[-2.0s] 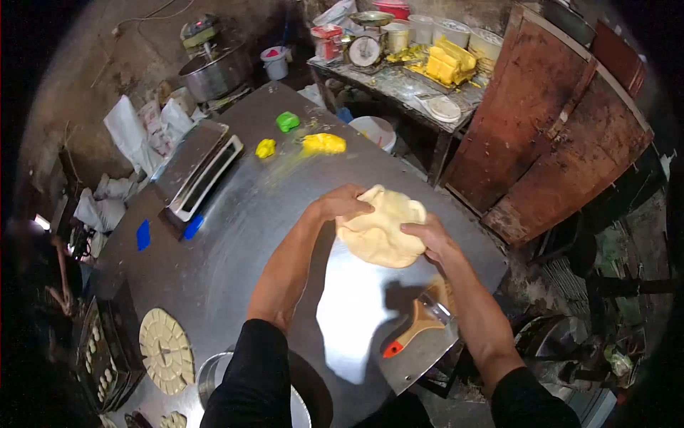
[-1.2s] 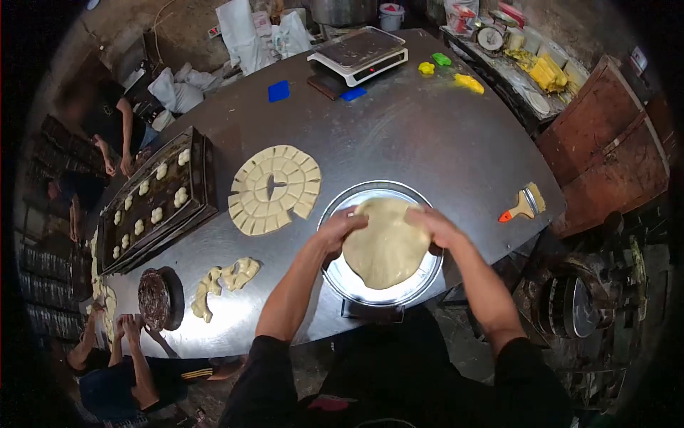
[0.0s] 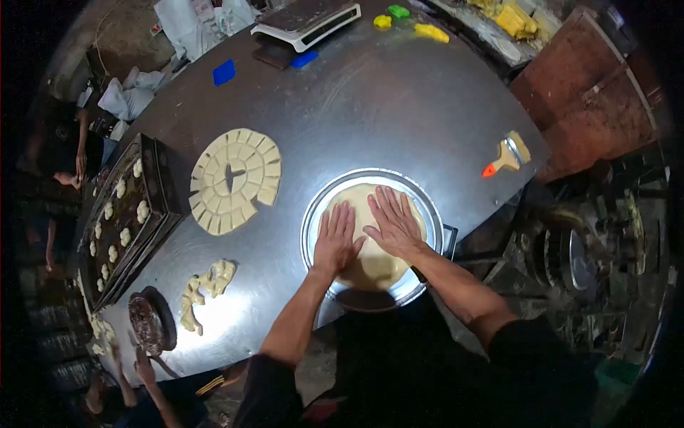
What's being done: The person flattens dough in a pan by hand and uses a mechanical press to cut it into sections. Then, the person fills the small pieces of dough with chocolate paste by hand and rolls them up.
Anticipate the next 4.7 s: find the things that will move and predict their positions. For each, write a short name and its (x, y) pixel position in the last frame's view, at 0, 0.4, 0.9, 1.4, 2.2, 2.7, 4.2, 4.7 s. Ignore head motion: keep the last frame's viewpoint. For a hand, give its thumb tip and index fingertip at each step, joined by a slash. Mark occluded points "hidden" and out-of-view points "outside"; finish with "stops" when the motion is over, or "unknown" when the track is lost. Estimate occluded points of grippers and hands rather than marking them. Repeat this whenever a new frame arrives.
large round sheet of dough: (371, 238) (383, 240) (405, 241) (409, 244) (388, 253) (396, 249) (379, 261) (381, 263)
round metal pan with handle: (372, 240) (382, 243) (403, 242) (407, 243) (391, 252) (398, 248) (380, 262) (382, 262)
left hand: (361, 237)/(353, 209) (372, 231)/(364, 207) (388, 248)/(375, 220) (403, 222)/(400, 202) (335, 217)/(337, 203) (331, 230)/(327, 217) (372, 237)/(368, 210) (366, 244)/(353, 217)
right hand: (365, 226)/(371, 198) (386, 230)/(395, 201) (407, 217)/(408, 195) (408, 215)/(412, 193) (372, 229)/(371, 199) (352, 254)/(347, 224) (382, 239)/(388, 208) (381, 239)/(388, 207)

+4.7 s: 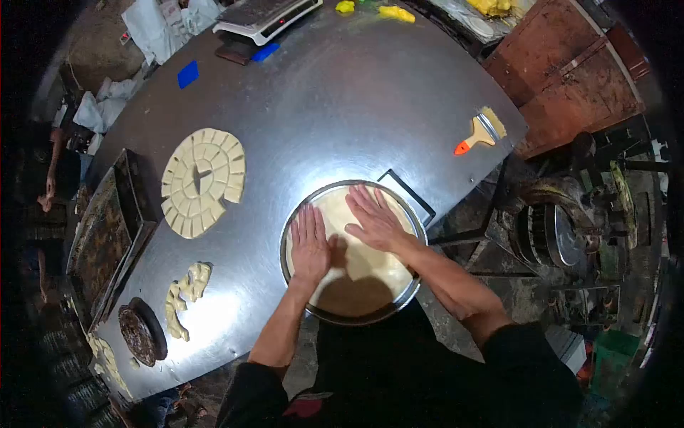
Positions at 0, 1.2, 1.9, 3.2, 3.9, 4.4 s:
large round sheet of dough: (352, 253) (358, 229) (359, 239) (359, 242) (338, 252) (335, 263)
round metal pan with handle: (354, 251) (361, 228) (361, 236) (361, 241) (341, 250) (337, 261)
left hand: (335, 234)/(319, 207) (295, 223)/(276, 193) (323, 200)/(318, 181) (316, 205)/(312, 183) (335, 219)/(332, 196) (325, 240)/(309, 215)
right hand: (349, 227)/(354, 193) (311, 227)/(311, 194) (344, 210)/(344, 183) (360, 208)/(359, 183) (341, 221)/(341, 196) (339, 232)/(339, 203)

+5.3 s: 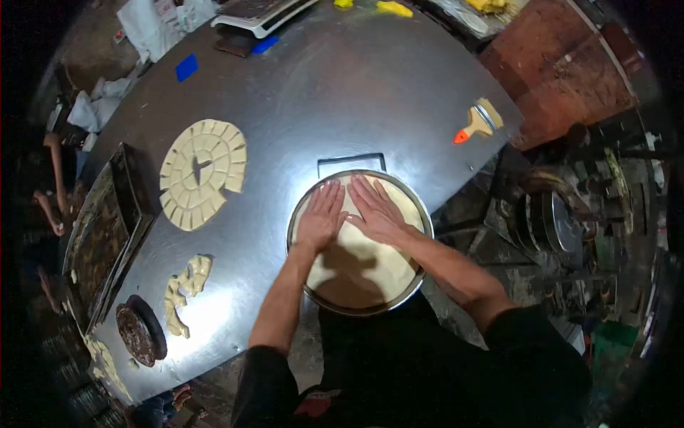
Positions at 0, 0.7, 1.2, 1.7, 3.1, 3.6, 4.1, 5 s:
left hand: (341, 212)/(338, 186) (345, 209)/(340, 186) (295, 233)/(279, 211) (280, 225)/(273, 208) (497, 261)/(486, 252) (324, 351)/(325, 346) (266, 367)/(265, 364) (174, 298)/(183, 286)
right hand: (347, 209)/(352, 183) (373, 215)/(379, 186) (329, 214)/(334, 186) (431, 212)/(436, 193) (544, 281)/(529, 272) (479, 268)/(472, 272) (210, 285)/(208, 267) (193, 295)/(184, 288)

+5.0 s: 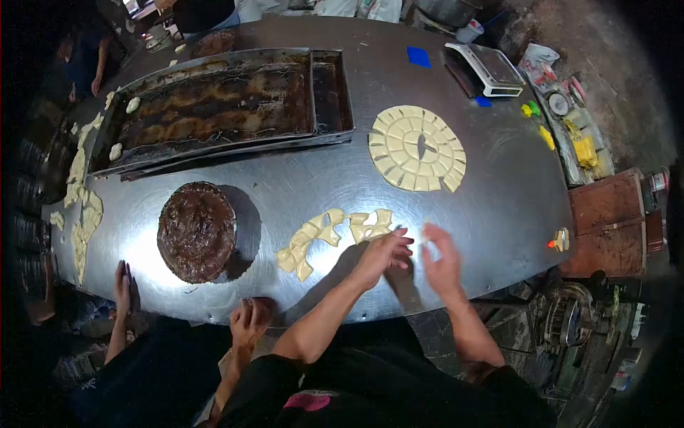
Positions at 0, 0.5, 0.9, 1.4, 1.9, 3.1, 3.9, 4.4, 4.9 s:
small piece of dough: hidden (364, 255) (344, 275) (270, 271) (194, 261) (278, 312) (236, 286) (295, 301) (325, 287)
left hand: (396, 235)/(404, 231) (362, 264)/(359, 249) (338, 281)/(335, 272) (260, 281)/(266, 269) (228, 321)/(223, 310) (270, 312)/(263, 301) (234, 286)/(237, 273) (283, 298)/(290, 283) (328, 292)/(331, 276)
right hand: (427, 246)/(428, 234) (374, 258)/(368, 249) (342, 282)/(338, 269) (273, 270)/(268, 254) (210, 267)/(192, 261) (288, 312)/(274, 302) (238, 282)/(232, 274) (306, 303)/(300, 299) (337, 292)/(336, 288)

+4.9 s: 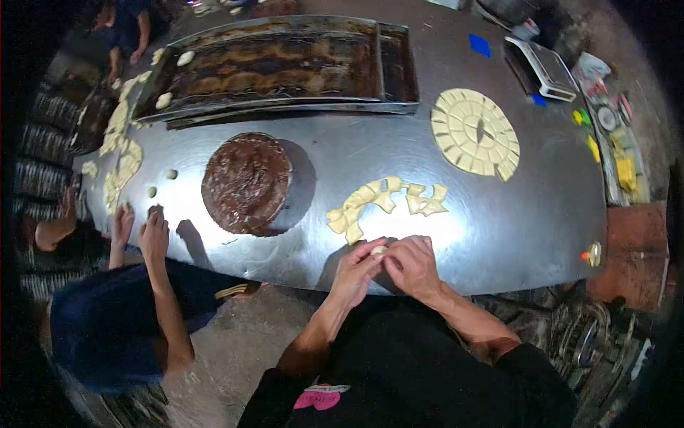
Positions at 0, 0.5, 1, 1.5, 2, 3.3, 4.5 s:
small piece of dough: (378, 250) (418, 258) (455, 264) hidden hidden hidden hidden
small piece of dough: hidden hidden hidden hidden (410, 277) (398, 250) (310, 239)
left hand: (381, 256)/(385, 241) (393, 220)/(397, 201) (432, 258)/(434, 236) (385, 213)/(386, 200) (402, 267)/(406, 265) (383, 249)/(390, 238) (300, 249)/(302, 242)
right hand: (390, 257)/(391, 253) (428, 262)/(427, 253) (445, 251)/(436, 248) (444, 249)/(449, 243) (435, 257)/(435, 255) (408, 248)/(405, 237) (315, 238)/(299, 226)

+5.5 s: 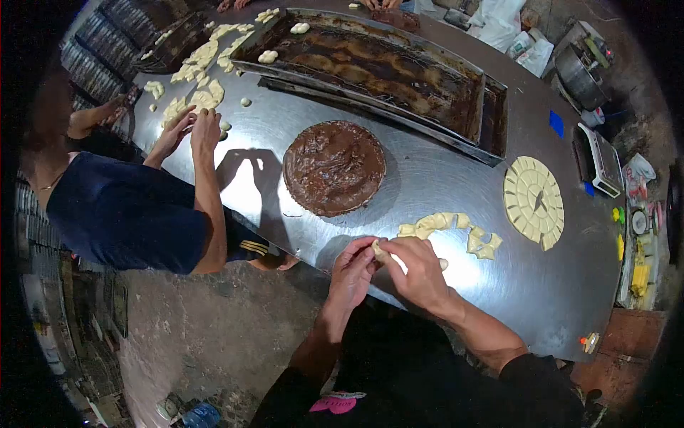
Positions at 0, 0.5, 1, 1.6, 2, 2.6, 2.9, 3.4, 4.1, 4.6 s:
small piece of dough: (442, 263) (442, 263) (442, 263) (442, 263) (442, 263) (442, 263) (442, 263) (442, 263) (467, 282) (482, 294)
small piece of dough: (378, 248) (417, 259) (451, 275) hidden hidden hidden hidden hidden (497, 287) hidden
left hand: (367, 249)/(376, 241) (412, 258)/(418, 239) (441, 272)/(449, 258) (460, 275)/(461, 262) (459, 230)/(462, 222) (462, 272)/(474, 252) (450, 280)/(463, 252) (436, 276)/(442, 254) (451, 292)/(462, 270) (441, 287)/(449, 266)
right hand: (388, 257)/(387, 247) (426, 259)/(427, 251) (463, 278)/(468, 276) (483, 299)/(484, 295) (479, 301)/(479, 299) (490, 282)/(492, 282) (498, 281)/(500, 279) (460, 289)/(469, 272) (502, 287)/(498, 281) (481, 298)/(481, 297)

